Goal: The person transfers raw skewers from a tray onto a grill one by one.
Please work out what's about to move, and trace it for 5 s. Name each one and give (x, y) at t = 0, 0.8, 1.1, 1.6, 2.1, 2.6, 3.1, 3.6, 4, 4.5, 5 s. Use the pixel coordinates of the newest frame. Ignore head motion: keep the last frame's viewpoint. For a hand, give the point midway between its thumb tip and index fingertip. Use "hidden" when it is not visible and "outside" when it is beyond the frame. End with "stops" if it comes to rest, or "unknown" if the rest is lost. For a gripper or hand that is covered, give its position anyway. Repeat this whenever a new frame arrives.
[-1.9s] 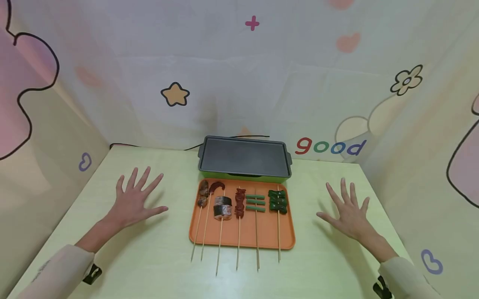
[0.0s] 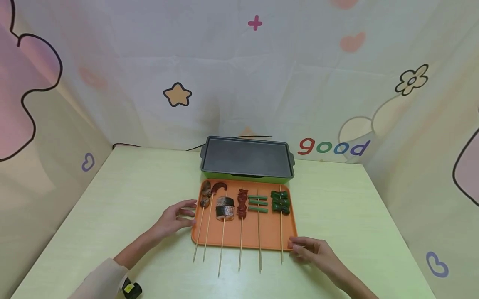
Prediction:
green pepper skewer: (281, 203) (281, 203) (281, 202) (282, 203) (283, 205) (274, 198) (275, 180) (286, 160) (281, 157) stops
right hand: (290, 236) (282, 251) (282, 250) (284, 250) (287, 253) (285, 252) (286, 234) (289, 209) (287, 200) stops

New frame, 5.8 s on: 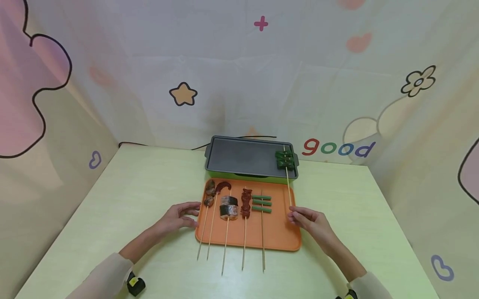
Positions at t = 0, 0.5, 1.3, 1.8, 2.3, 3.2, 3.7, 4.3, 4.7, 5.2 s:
green bean skewer: (261, 204) (261, 204) (261, 204) (262, 204) (262, 201) (264, 178) (267, 156) (265, 149) (266, 153) (267, 153)
right hand: (291, 207) (287, 230) (269, 252) (265, 252) (270, 253) (273, 235) (270, 209) (267, 193) stops

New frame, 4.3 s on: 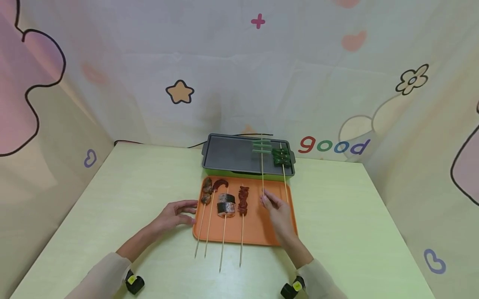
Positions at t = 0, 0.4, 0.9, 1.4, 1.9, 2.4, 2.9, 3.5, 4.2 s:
right hand: (264, 191) (265, 189) (266, 188) (267, 192) (267, 211) (254, 234) (245, 244) (246, 243) (252, 244)

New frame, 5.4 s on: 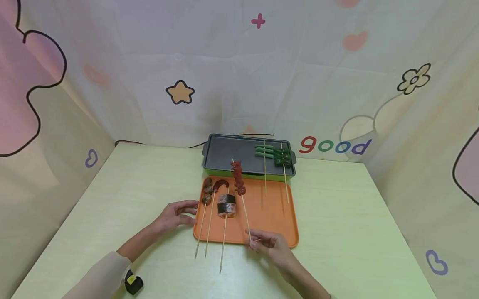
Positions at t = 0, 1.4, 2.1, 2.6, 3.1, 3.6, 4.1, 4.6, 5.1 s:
red meat skewer: (239, 179) (248, 156) stops
left hand: (204, 207) (203, 207) (204, 207) (203, 207) (204, 207) (204, 207) (204, 207) (199, 227) (204, 241)
right hand: (251, 231) (247, 193) (250, 194) (253, 202) (277, 215) (292, 210) stops

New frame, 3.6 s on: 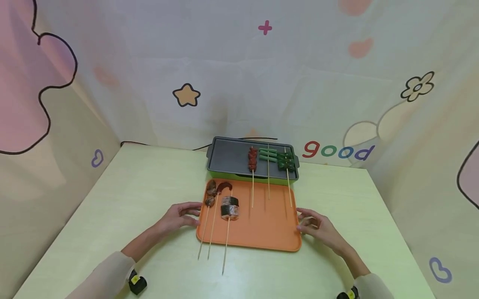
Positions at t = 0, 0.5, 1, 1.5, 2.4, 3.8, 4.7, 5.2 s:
brown meat skewer: (210, 194) (210, 194) (210, 194) (210, 194) (210, 194) (202, 152) (217, 146) (217, 150)
left hand: (207, 208) (207, 209) (202, 229) (207, 243) (208, 239) (204, 204) (215, 189) (215, 187)

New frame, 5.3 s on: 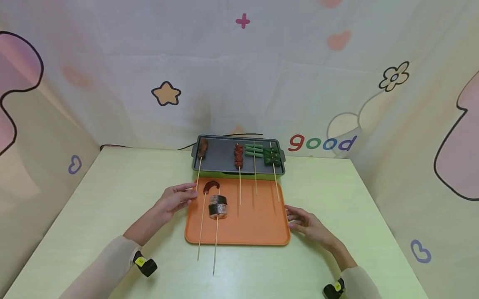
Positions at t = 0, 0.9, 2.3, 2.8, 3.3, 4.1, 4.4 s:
left hand: (203, 186) (200, 197) (207, 240) (211, 240) (208, 239) (204, 240) (202, 242)

